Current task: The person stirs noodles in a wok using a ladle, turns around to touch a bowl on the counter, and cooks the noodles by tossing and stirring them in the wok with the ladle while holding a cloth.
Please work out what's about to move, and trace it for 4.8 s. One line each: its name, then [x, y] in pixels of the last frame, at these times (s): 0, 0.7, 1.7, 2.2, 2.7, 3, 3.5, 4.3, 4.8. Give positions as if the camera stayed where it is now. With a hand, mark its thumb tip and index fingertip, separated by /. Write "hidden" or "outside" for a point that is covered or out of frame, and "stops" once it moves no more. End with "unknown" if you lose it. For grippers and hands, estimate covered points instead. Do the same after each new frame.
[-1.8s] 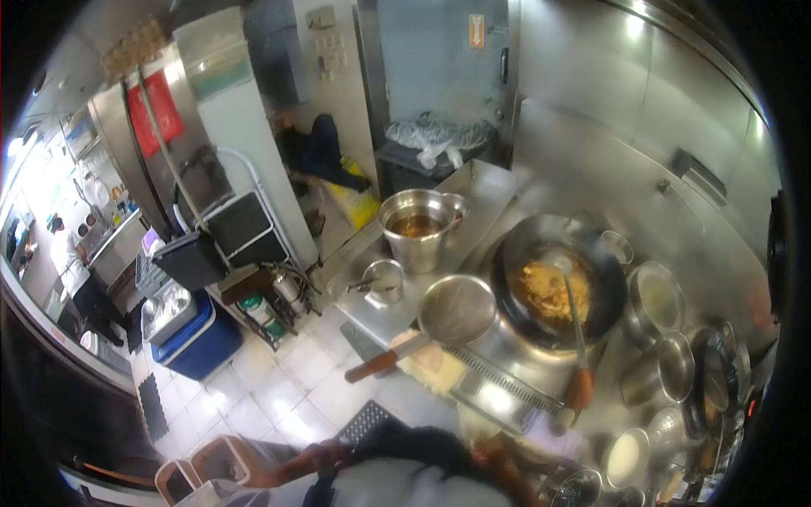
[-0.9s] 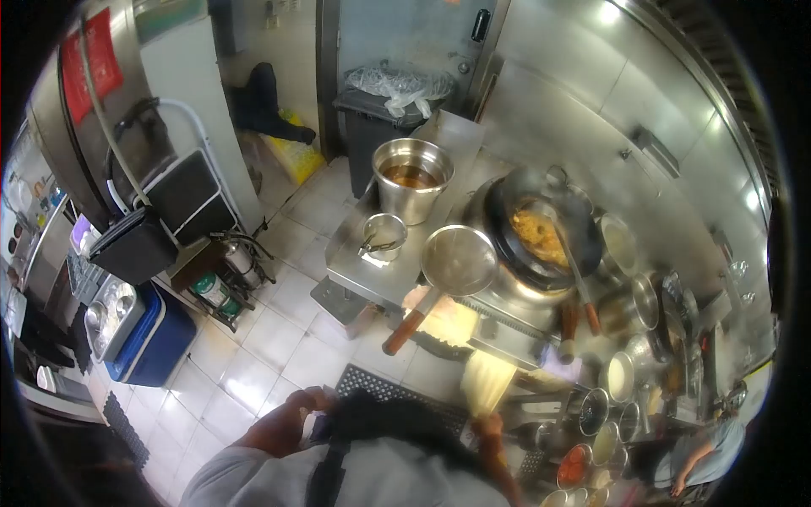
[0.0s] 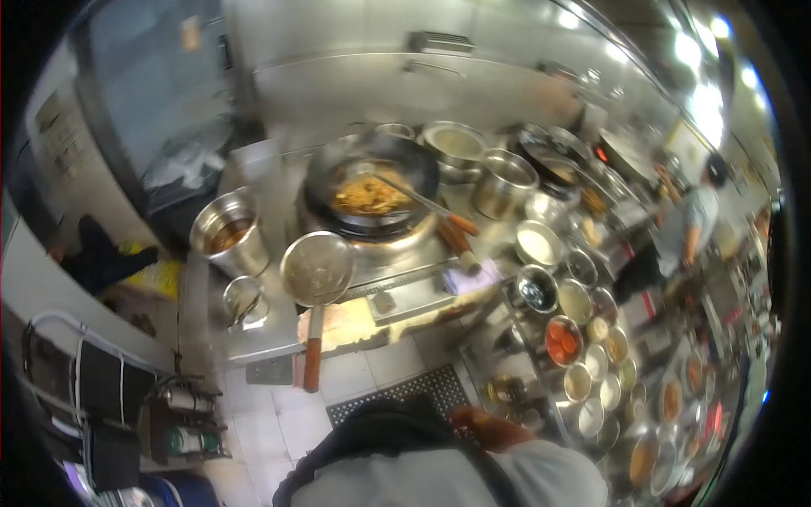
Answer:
small folded lilac cloth: hidden hidden hidden hidden [408, 375] [403, 291] [379, 225] [376, 232] [390, 211]
left hand: [323, 456]/[320, 455] [326, 437]/[322, 435] [345, 447]/[339, 446] [406, 416]/[398, 415] [417, 374]/[411, 372] [392, 279]/[406, 277] [359, 216]/[380, 217] [372, 230]/[380, 229] [390, 198]/[398, 203]
right hand: [451, 425]/[450, 423] [452, 432]/[454, 435] [463, 414]/[463, 415] [501, 407]/[499, 409] [497, 397]/[496, 401] [496, 380]/[495, 382] [488, 352]/[488, 348] [387, 237]/[390, 235] [440, 215]/[432, 197]

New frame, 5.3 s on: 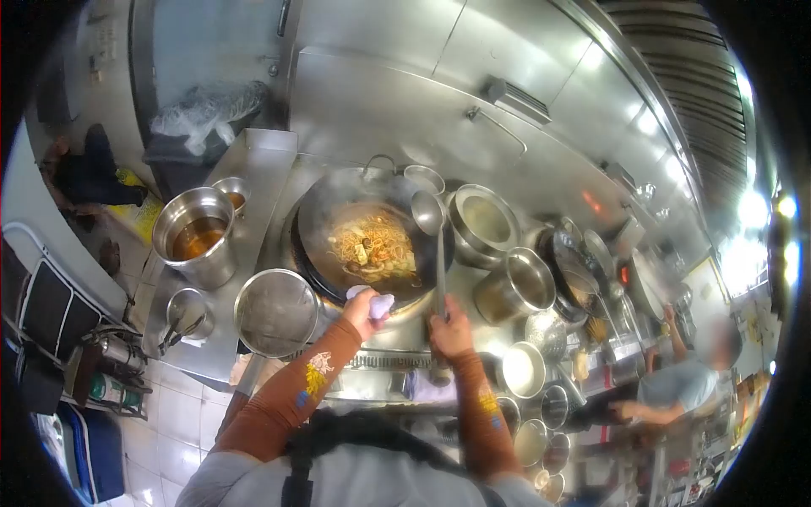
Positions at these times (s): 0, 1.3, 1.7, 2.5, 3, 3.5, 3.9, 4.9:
metal ladle with wooden handle: [441, 266] [426, 320] [430, 311] [457, 306] [426, 270] [411, 292] [452, 338] [444, 295]
small folded lilac cloth: [373, 302] [378, 316] [371, 320] [377, 303] [378, 302] [378, 302] [380, 328] [375, 301]
stir-fried noodles: [374, 246] [393, 252] [376, 250] [370, 243] [369, 244] [375, 248] [370, 255] [369, 234]
left hand: [378, 291]/[384, 295] [376, 309]/[384, 312] [370, 310]/[375, 310] [375, 292]/[380, 294] [374, 293]/[380, 296] [376, 293]/[381, 295] [377, 312]/[385, 311] [373, 293]/[376, 294]
right hand: [436, 321]/[445, 299] [471, 390]/[465, 356] [473, 399]/[471, 365] [483, 369]/[484, 342] [425, 321]/[435, 302] [454, 349]/[448, 320] [517, 415]/[511, 386] [455, 361]/[459, 342]

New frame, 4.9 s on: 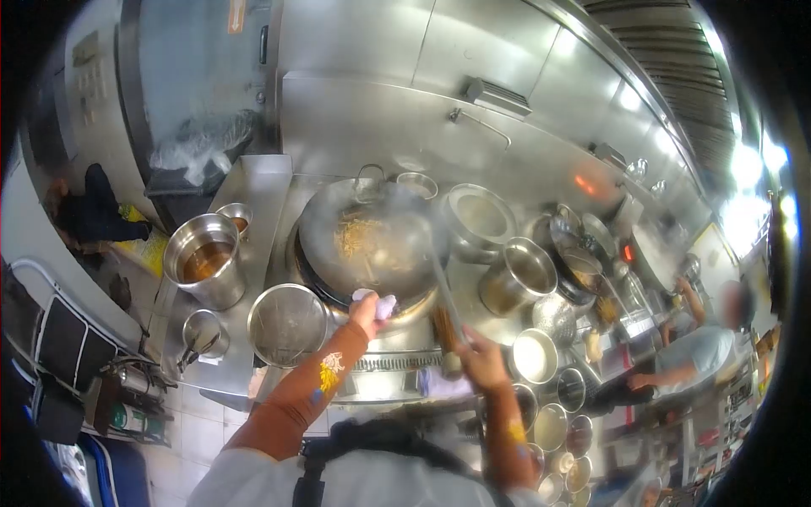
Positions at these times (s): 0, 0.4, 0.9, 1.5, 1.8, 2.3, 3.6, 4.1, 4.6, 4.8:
metal ladle with wooden handle: [444, 289] [414, 265] [413, 290] stops
small folded lilac cloth: [379, 303] [379, 303] [346, 368] [372, 395] [378, 397] [382, 396] [386, 445] [382, 446] [378, 447] [371, 448]
left hand: [377, 295]/[379, 296] [376, 293]/[378, 295] [351, 358]/[356, 350] [378, 403]/[379, 389] [383, 402]/[384, 390] [386, 405]/[388, 389] [392, 447]/[384, 440] [351, 478]/[346, 470] [378, 452]/[375, 447] [350, 452]/[351, 447]
right hand: [459, 348]/[462, 330] [412, 312]/[421, 295] [434, 403]/[429, 405] [435, 381]/[438, 385] [440, 380]/[442, 384] [443, 380]/[446, 384] [430, 502]/[427, 504] outside outside outside

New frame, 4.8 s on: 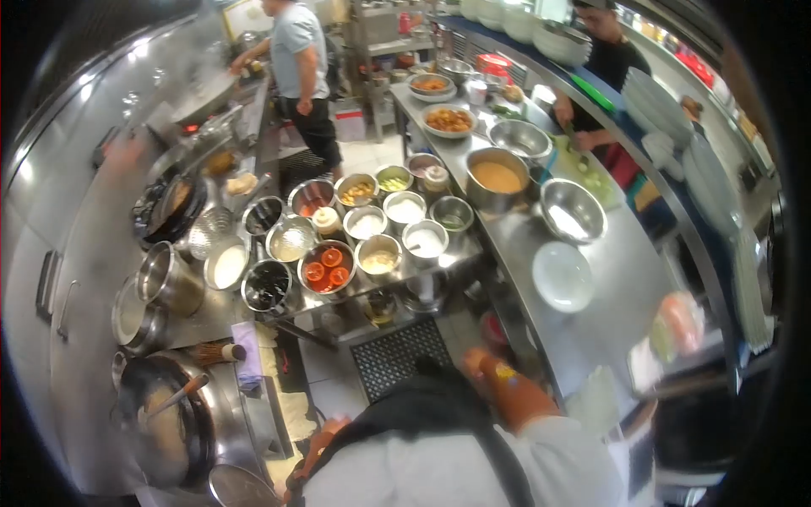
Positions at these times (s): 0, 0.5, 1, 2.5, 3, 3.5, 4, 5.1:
white bowl: [563, 276] [563, 276] [569, 283] [592, 321] [587, 310] [586, 310] [586, 310] hidden
left hand: [350, 425]/[346, 424] [359, 430]/[353, 429] [409, 431]/[398, 428] [423, 431]/[414, 429] [418, 441]/[410, 438] stops
right hand: [460, 361]/[464, 364] [545, 282]/[544, 277] [562, 305]/[568, 298] [559, 324]/[580, 304] [555, 320]/[572, 296] stops

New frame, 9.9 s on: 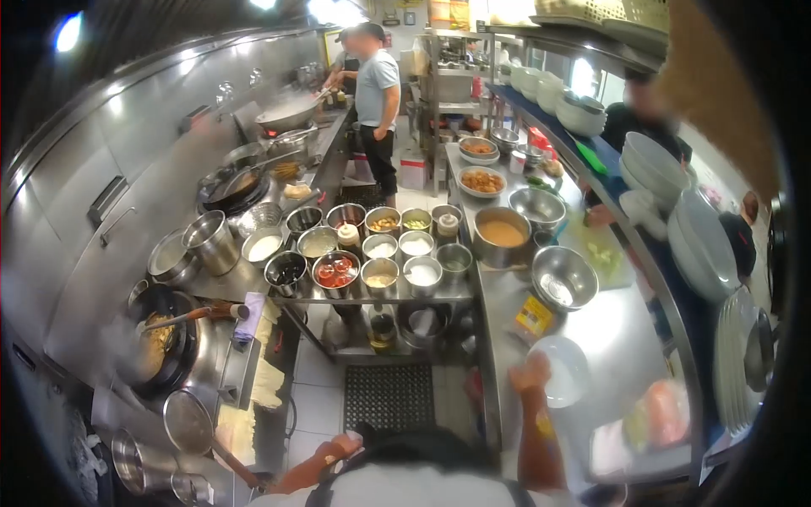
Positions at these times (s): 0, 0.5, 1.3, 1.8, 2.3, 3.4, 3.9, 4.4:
small folded lilac cloth: [354, 440] [353, 441] [344, 456] [348, 442] [349, 439] [351, 439] [346, 440] [321, 430]
white bowl: [558, 371] [552, 367] [552, 367] [556, 369] [578, 386] [579, 386] [572, 390] hidden
left hand: [361, 443]/[359, 446] [361, 443]/[358, 448] [352, 454]/[348, 457] [355, 443]/[352, 445] [358, 441]/[354, 444] [357, 442]/[353, 442] [353, 445]/[351, 446] [332, 436]/[326, 434]
right hand: [513, 370]/[538, 353] [569, 303]/[572, 293] [479, 376]/[474, 374] [531, 375]/[540, 371] [553, 380]/[565, 380] [541, 383]/[561, 371] [497, 385]/[509, 369] [369, 399]/[368, 390]

